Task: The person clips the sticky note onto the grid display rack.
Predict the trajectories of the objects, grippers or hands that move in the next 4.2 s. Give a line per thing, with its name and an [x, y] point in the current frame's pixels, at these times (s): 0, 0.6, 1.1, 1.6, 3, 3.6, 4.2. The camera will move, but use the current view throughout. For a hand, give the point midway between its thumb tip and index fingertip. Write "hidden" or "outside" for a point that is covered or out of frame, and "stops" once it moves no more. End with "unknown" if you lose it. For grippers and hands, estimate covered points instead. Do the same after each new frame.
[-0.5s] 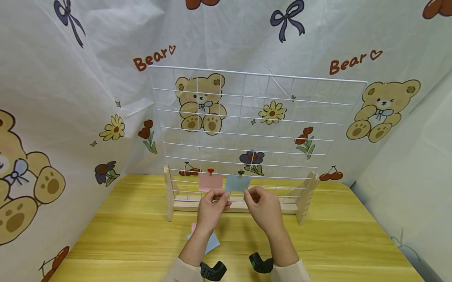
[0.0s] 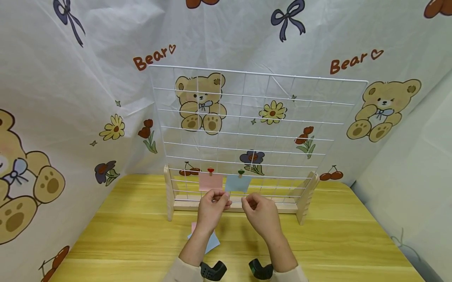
left hand: [231, 195] [232, 195] [235, 198] [232, 204] [204, 224] [201, 239] [200, 240]
right hand: [246, 204] [260, 216] [276, 222] [280, 221] [283, 225] [281, 224] [278, 225]

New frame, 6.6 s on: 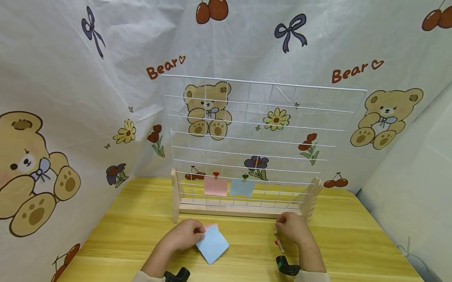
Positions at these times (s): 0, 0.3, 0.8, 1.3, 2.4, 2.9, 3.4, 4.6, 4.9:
blue sticky note: [213, 245] [213, 244] [215, 240] [218, 228] [217, 201] [222, 189] [226, 172] [230, 164] [230, 164]
wooden clothespin with red heart: [275, 230] [275, 230] [275, 228] [273, 227] [272, 226] [272, 226] [272, 226] [270, 227] [267, 223]
left hand: [206, 237] [207, 238] [209, 234] [211, 225] [207, 205] [211, 194] [216, 176] [222, 167] [222, 167]
right hand: [280, 226] [279, 224] [279, 223] [276, 224] [276, 224] [276, 224] [276, 224] [274, 224] [270, 220]

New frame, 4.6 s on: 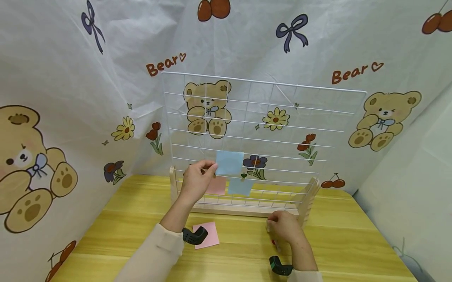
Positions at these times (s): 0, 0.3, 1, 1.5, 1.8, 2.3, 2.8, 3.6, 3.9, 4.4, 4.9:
wooden clothespin with red heart: [268, 226] [265, 223] [256, 213] [249, 199] [246, 181] [238, 158] [234, 151] stops
right hand: [272, 224] [268, 220] [258, 211] [254, 198] [249, 182] [241, 156] [236, 149] [235, 149] [234, 149] [237, 148] [242, 160]

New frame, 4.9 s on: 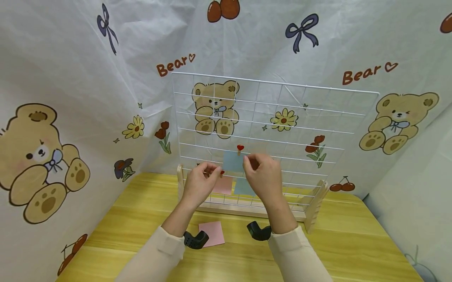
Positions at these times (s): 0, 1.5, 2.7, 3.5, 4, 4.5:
left hand: [224, 170] [214, 210] [210, 222] [208, 228] [209, 235] [211, 238]
right hand: [249, 160] [258, 214] [281, 231] [295, 235] [294, 235] [288, 238]

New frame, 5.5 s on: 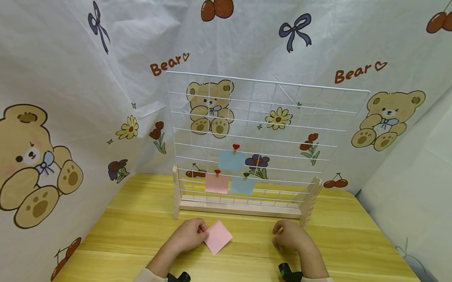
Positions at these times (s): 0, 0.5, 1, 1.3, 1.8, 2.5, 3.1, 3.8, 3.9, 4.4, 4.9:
pink sticky note: [218, 237] [218, 237] [219, 235] [219, 235] [218, 235] [222, 230] [245, 210] [267, 186] [267, 185] [268, 181] [268, 180]
wooden clothespin with red ornament: [278, 245] [279, 246] [278, 246] [278, 245] [278, 245] [277, 243] [277, 239] [280, 234] [279, 233] [277, 222] [276, 216]
left hand: [210, 236] [211, 236] [211, 235] [211, 234] [212, 235] [215, 231] [238, 213] [261, 191] [261, 189] [263, 186] [263, 184]
right hand: [276, 239] [278, 241] [279, 243] [280, 242] [280, 238] [278, 237] [280, 235] [282, 231] [282, 230] [280, 222] [279, 214]

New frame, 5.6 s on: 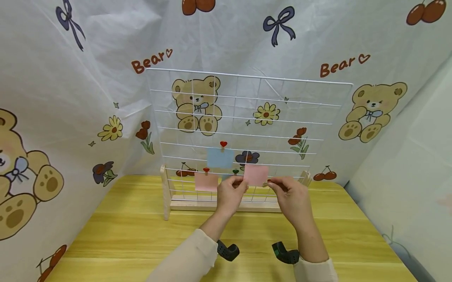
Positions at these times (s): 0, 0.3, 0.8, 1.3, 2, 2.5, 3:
wooden clothespin with red ornament: [266, 183] [262, 168] [257, 163] stops
left hand: [251, 180] [250, 180] [250, 180] [250, 180] [250, 180] [247, 190] [236, 204]
right hand: [273, 184] [269, 167] [261, 163] [258, 162] [258, 161] [259, 170] [259, 194]

